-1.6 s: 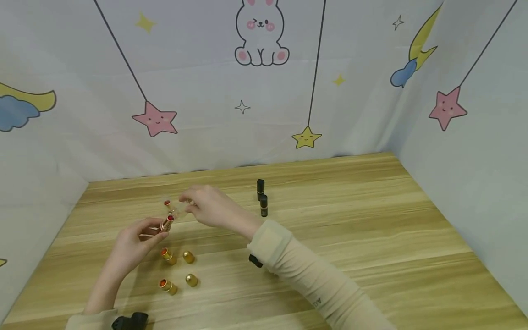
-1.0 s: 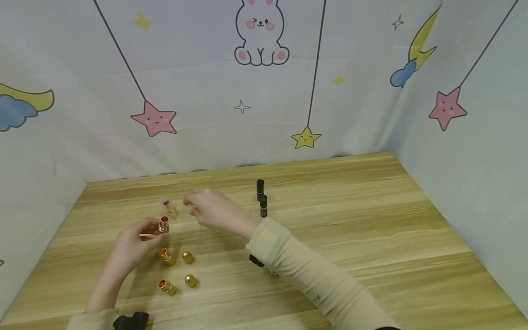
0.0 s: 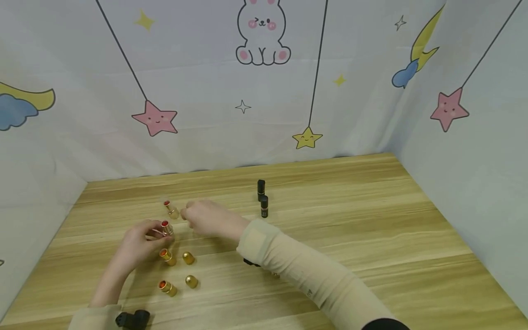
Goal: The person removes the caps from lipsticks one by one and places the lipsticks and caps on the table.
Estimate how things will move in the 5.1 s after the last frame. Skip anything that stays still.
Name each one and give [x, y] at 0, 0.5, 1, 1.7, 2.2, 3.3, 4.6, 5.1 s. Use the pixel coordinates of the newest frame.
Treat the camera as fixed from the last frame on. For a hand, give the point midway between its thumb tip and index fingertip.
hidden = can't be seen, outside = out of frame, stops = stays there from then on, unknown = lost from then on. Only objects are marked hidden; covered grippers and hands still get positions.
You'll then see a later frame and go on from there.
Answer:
left hand: [169, 234] [171, 236] [172, 236] [171, 237] [171, 237] [163, 241] [165, 213] [171, 213]
right hand: [185, 221] [187, 226] [188, 226] [186, 229] [184, 229] [183, 219] [160, 199] [158, 202]

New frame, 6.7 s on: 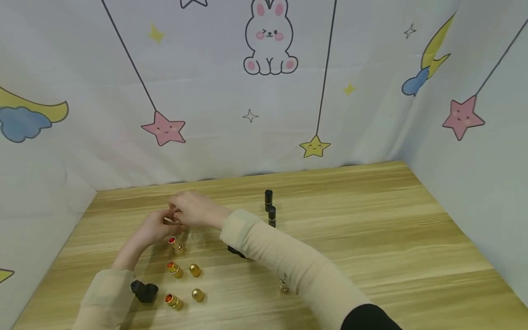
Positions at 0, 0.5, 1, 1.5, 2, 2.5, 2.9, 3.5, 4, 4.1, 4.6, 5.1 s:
clear lipstick cap: hidden [183, 208] [189, 209] [191, 206] [192, 207] [192, 210] [195, 216] [194, 221] stops
right hand: [171, 211] [176, 209] [181, 209] [183, 207] [189, 204] [191, 207] [192, 215] [191, 220] stops

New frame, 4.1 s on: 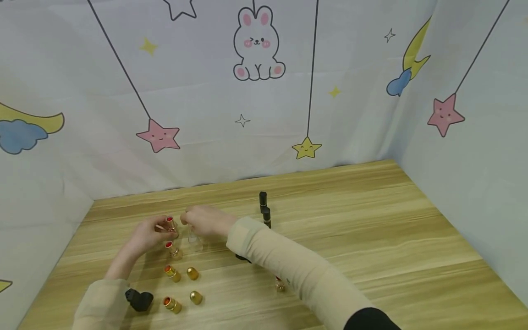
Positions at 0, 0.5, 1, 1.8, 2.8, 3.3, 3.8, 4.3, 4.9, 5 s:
left hand: [174, 231] [174, 233] [174, 233] [163, 229] [172, 202] [189, 198] [230, 200] [249, 198] [256, 199] [258, 200]
right hand: [186, 225] [184, 227] [184, 226] [182, 218] [206, 196] [218, 190] [242, 189] [255, 191] [254, 195] [254, 195]

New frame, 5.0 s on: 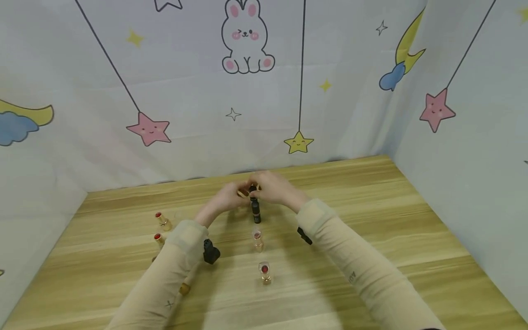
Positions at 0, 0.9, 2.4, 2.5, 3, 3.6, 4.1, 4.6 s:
black and gold lipstick: [253, 197] [254, 198] [253, 186] stops
black lipstick cap: [253, 189] [255, 188] [267, 185] stops
right hand: [245, 190] [246, 191] [263, 184] stops

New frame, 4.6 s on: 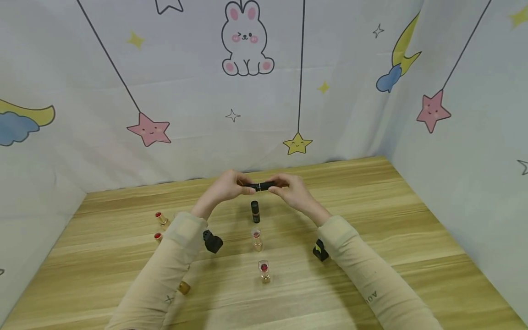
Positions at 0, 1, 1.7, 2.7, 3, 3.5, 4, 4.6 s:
black and gold lipstick: [253, 187] [253, 186] [253, 183] [252, 196] stops
black lipstick cap: [267, 185] [277, 183] [279, 187] [279, 197] [276, 197] stops
left hand: [251, 188] [247, 187] [249, 188] [248, 199] [246, 202] [246, 203] [247, 202] [240, 203]
right hand: [264, 184] [274, 182] [276, 186] [272, 198] [270, 200] [270, 201] [268, 199] [268, 193]

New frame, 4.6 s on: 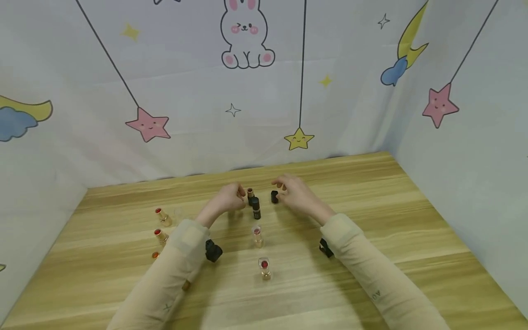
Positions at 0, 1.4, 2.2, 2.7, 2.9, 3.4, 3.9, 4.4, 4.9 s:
black lipstick cap: [256, 204] [255, 202] [262, 200] [267, 201] [267, 201] [268, 200] [268, 201] [269, 201] [275, 196]
left hand: [240, 200] [252, 215] [252, 212] stops
right hand: [269, 190] [245, 201] [253, 199] [261, 197] [262, 197] [263, 197] [264, 198] [264, 199] [270, 194]

